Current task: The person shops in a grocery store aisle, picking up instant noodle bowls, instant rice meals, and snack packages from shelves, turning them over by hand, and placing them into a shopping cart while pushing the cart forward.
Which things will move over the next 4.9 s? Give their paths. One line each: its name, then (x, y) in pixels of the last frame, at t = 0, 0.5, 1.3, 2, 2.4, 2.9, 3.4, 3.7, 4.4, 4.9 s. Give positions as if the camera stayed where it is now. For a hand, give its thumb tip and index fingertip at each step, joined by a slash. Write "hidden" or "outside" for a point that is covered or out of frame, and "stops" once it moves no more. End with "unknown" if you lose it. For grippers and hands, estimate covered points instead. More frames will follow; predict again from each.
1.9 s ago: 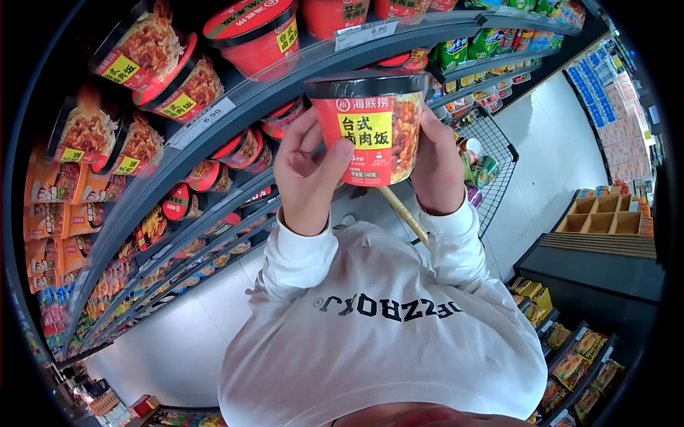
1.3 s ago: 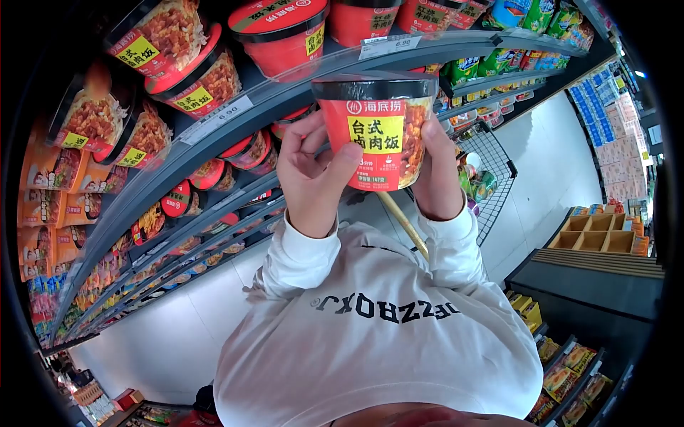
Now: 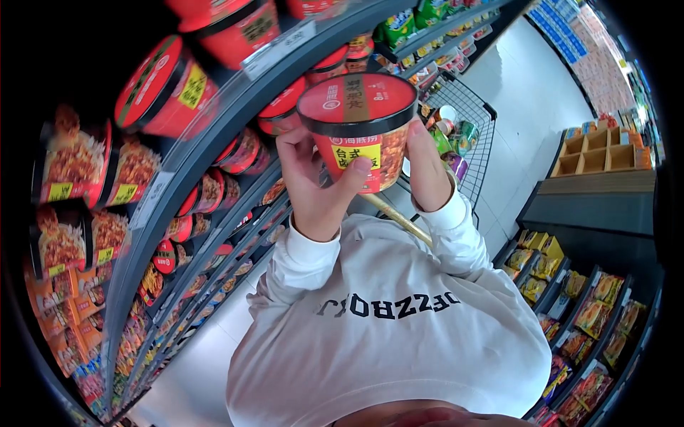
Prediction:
red instant rice bowl with black rim: (358, 133) (420, 185) (469, 135) hidden hidden hidden hidden hidden hidden hidden
wire shopping cart: (451, 149) (451, 149) (456, 147) (462, 133) (464, 139) (471, 134) (476, 128) (479, 123) (487, 112) (495, 102)
left hand: (365, 160)/(313, 127) (410, 181)/(399, 174) (407, 215)/(394, 204) (418, 204)/(405, 197) (424, 190)/(413, 186) (432, 171)/(430, 140) (444, 160)/(441, 141) (449, 155)/(443, 144) (460, 145)/(452, 141) (472, 138)/(463, 131)
right hand: (417, 120)/(385, 90) (428, 213)/(450, 161) (464, 145)/(484, 129) (454, 142)/(457, 131) (433, 195)/(440, 176) (441, 190)/(450, 164) (454, 177)/(462, 153) (458, 171)/(464, 151) (472, 158)/(478, 142) (482, 145)/(487, 123)

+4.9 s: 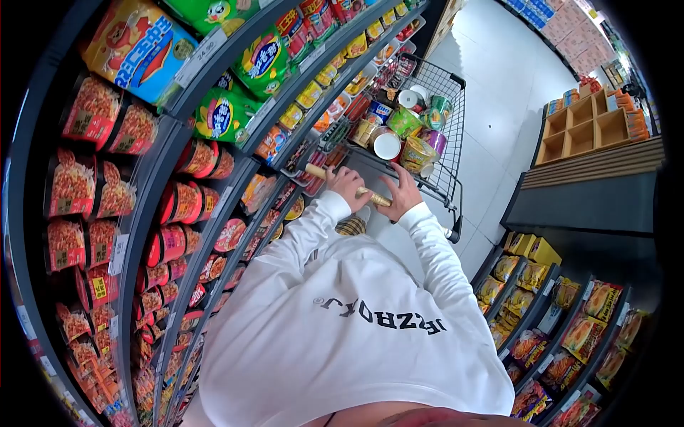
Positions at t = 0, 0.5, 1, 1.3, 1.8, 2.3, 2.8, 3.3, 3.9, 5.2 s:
wire shopping cart: (404, 135) (415, 103) (426, 89) (437, 86) (451, 88) (451, 84) (450, 71) (445, 61) stops
red ham sausage pack: (348, 9) (348, 9) (348, 9) (348, 9) (348, 9) (348, 9) (348, 9) (348, 9) outside (415, 65)
left hand: (370, 195)/(360, 188) (393, 155)/(381, 153) (406, 136)/(399, 126) (409, 124)/(401, 101) (409, 117)/(402, 100) (414, 111)/(406, 100) (423, 98)/(420, 100) (353, 14)/(332, 2) outside (411, 59)/(405, 59)
right hand: (381, 204)/(382, 176) (402, 172)/(403, 144) (420, 151)/(421, 127) (423, 145)/(426, 124) (427, 140)/(429, 121) (432, 132)/(434, 114) (437, 122)/(439, 104) (443, 113)/(443, 95) (445, 112)/(444, 95) (443, 88)/(441, 87)

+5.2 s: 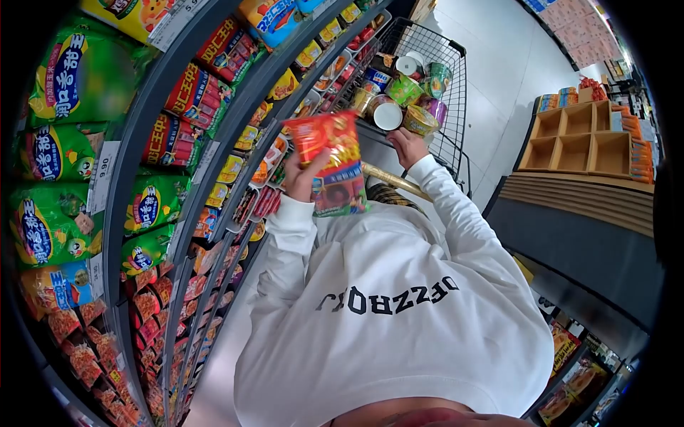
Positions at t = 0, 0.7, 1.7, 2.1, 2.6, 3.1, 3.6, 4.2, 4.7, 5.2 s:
wire shopping cart: (404, 105) (403, 100) (430, 100) (430, 100) (422, 90) (420, 87) (419, 93) (420, 103) (461, 119) (487, 122)
red ham sausage pack: (329, 162) (364, 190) (351, 96) (387, 79) (428, 85) (433, 88) stops
left hand: (325, 152)/(322, 141) (371, 190)/(365, 173) (359, 130)/(339, 97) (359, 120)/(356, 115) (368, 152)/(368, 151) (371, 158)/(366, 160) (373, 161)/(367, 163) (398, 181)/(387, 180) (426, 189)/(419, 191) (437, 195)/(430, 201)
right hand: (392, 142)/(390, 140) (395, 143)/(394, 139) (373, 139)/(365, 108) (403, 103)/(406, 89) (439, 93)/(436, 91) (434, 98)/(434, 99) (412, 157)/(414, 153) (440, 178)/(447, 162) (472, 199)/(474, 202) (506, 206)/(511, 204)

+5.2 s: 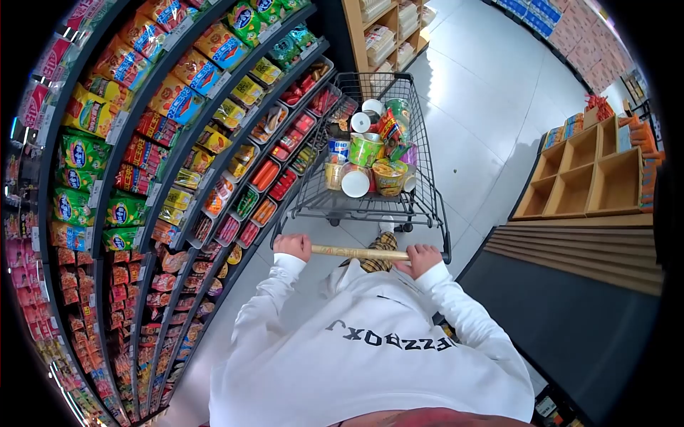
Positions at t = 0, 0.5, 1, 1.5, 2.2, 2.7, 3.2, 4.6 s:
wire shopping cart: (367, 160) (388, 157) (404, 156) (395, 171) (361, 207) (328, 225) (300, 236) (284, 253)
left hand: (306, 237)/(304, 242) (359, 248)/(356, 252) (413, 253)/(410, 258) (437, 263)/(436, 271) (443, 263)/(444, 269) (425, 248)/(429, 253) (386, 219)/(394, 225) (337, 201)/(344, 207)
right hand: (400, 257)/(413, 256) (470, 235)/(471, 232) (504, 208)/(505, 204) (503, 184)/(505, 183) (459, 155)/(463, 153) (409, 146)/(402, 140) (357, 137)/(341, 135) (284, 57)/(282, 49)

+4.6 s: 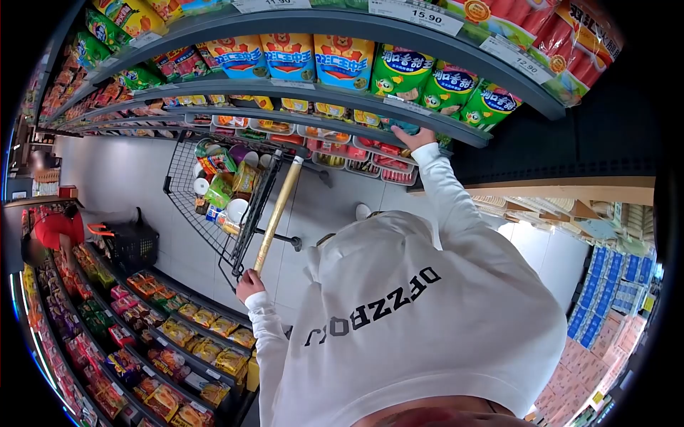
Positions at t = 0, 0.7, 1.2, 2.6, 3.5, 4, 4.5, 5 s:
teal snack pack: (404, 127) (358, 146) (237, 164) (123, 249) (168, 235) (215, 221) (224, 174) (233, 167)
left hand: (250, 269)/(253, 272) (259, 241)/(247, 232) (270, 211)/(269, 184) (159, 271)/(160, 248) (182, 245)/(189, 234) (224, 225)/(239, 229) (231, 242)/(227, 240) (255, 246)/(245, 240)
right hand: (390, 129)/(409, 113) (354, 160)/(358, 142) (232, 135)/(236, 116) (152, 260)/(148, 238) (187, 238)/(194, 231) (225, 218)/(238, 219) (225, 177)/(237, 173) (239, 167)/(241, 159)

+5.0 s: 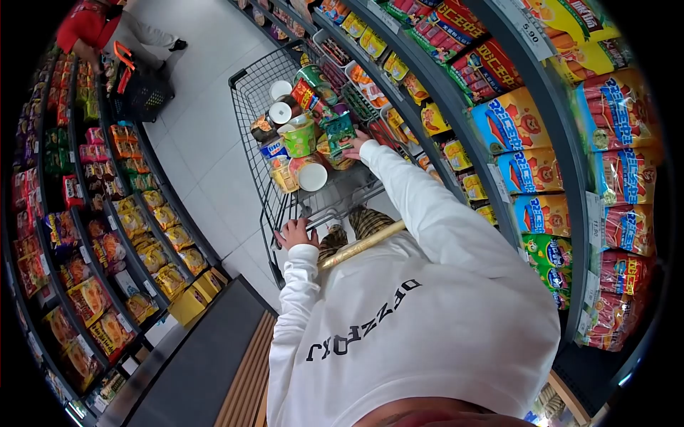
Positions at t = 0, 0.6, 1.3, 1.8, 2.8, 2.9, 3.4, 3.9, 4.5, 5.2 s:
wire shopping cart: (302, 147) (306, 142) (304, 150) (306, 159) (301, 151) (301, 148) (304, 132) (304, 132) (352, 183) (352, 183)
green corn sausage pack: (547, 251) (547, 251) (547, 251) (547, 251) (547, 251) (547, 251) (547, 251) (547, 254) (543, 242) (542, 316)
left hand: (314, 234)/(307, 221) (314, 223)/(306, 217) (313, 220)/(304, 218) (309, 229)/(300, 224) (315, 222)/(305, 218) (312, 221)/(301, 215) (307, 213)/(300, 207) (309, 206)/(301, 201) (418, 241)/(432, 227) (523, 264)/(537, 253)
right hand: (344, 140)/(347, 130) (376, 228)/(376, 218) (376, 223)/(381, 227) (370, 238)/(376, 241) (380, 222)/(383, 223) (390, 217)/(389, 210) (546, 261)/(557, 270) (549, 252)/(558, 254) (543, 256)/(547, 255) (535, 317)/(544, 309)

